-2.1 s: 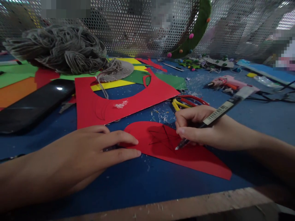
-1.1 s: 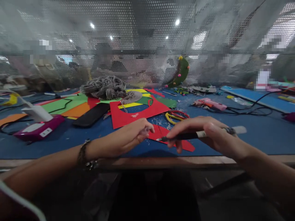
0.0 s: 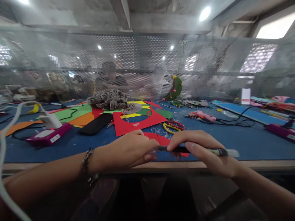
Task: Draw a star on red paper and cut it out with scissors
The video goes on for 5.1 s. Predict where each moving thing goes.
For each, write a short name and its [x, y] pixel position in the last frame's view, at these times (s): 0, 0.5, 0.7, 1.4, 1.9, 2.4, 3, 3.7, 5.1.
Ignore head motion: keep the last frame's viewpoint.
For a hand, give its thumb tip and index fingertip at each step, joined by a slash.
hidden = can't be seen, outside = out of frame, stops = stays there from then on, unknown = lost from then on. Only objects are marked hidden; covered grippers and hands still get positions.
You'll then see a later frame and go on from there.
black pen with clear end: [197, 150] [198, 154] [207, 145] [196, 172] [150, 132] [129, 115] stops
curved red paper piece with drawn star: [161, 141] [161, 141] [161, 141] [161, 141] [161, 141] [159, 137] [143, 114] [144, 105] [145, 103]
scissors with yellow and red handles: [172, 126] [172, 126] [172, 126] [172, 126] [172, 126] [171, 127] [189, 112] [171, 116] [168, 126]
left hand: [156, 154]/[155, 154] [162, 153]/[155, 155] [161, 152]/[158, 152] [160, 166]/[148, 169] [135, 121]/[136, 114] [149, 138]/[145, 132] [140, 121]/[137, 126] [140, 113]/[139, 120] [147, 114]/[146, 123]
right hand: [183, 143]/[171, 153] [187, 148]/[174, 158] [194, 140]/[183, 150] [169, 162]/[157, 172] [172, 122]/[177, 124] [170, 128]/[176, 128] [186, 115]/[185, 114] [169, 113]/[165, 120] [164, 124]/[165, 133]

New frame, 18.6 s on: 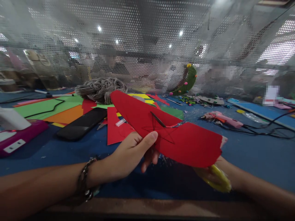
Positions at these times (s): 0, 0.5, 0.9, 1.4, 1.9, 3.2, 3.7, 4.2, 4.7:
curved red paper piece with drawn star: [166, 133] [154, 121] [151, 112] [155, 106] [155, 102] [156, 112] [160, 114] [158, 115] [158, 116]
scissors with yellow and red handles: hidden [189, 141] [189, 137] [192, 134] [193, 134] [203, 134] [199, 136] [193, 135] [191, 137]
left hand: [158, 133]/[154, 161] [152, 122]/[157, 128] [144, 115]/[146, 114] [147, 119]/[144, 103] [139, 111]/[141, 102] [148, 118]/[149, 111] [149, 124]/[150, 122] [157, 130]/[158, 133] [161, 133]/[160, 135]

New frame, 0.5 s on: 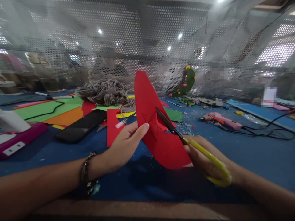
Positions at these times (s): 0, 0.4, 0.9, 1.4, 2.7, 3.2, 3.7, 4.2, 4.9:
curved red paper piece with drawn star: [153, 123] [151, 114] [154, 108] [154, 104] [156, 114] [159, 116] [157, 117] [157, 118] [158, 108]
scissors with yellow and red handles: [188, 143] [188, 138] [191, 135] [192, 136] [201, 136] [198, 137] [191, 137] [190, 139] [193, 138]
left hand: [151, 124]/[156, 130] [143, 117]/[145, 116] [146, 121]/[143, 105] [139, 113]/[141, 104] [147, 120]/[148, 113] [148, 126]/[150, 124] [156, 132]/[157, 135] [160, 134]/[160, 137] [142, 113]/[143, 118]
right hand: [180, 144]/[186, 156] [180, 142]/[193, 154] [184, 139]/[196, 148] [189, 141]/[198, 151] [215, 138]/[213, 154] [211, 135]/[201, 155] [194, 132]/[194, 155] [188, 136]/[197, 158] [190, 135]/[200, 154]

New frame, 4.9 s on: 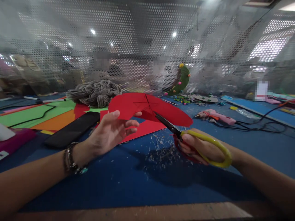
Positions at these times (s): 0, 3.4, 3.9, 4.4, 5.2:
curved red paper piece with drawn star: [148, 107] [154, 120] [154, 120] [153, 121] [152, 120]
scissors with yellow and red handles: [185, 136] hidden [183, 156] [182, 156] [180, 155]
left hand: [130, 114]/[133, 118] [144, 120]/[153, 141] stops

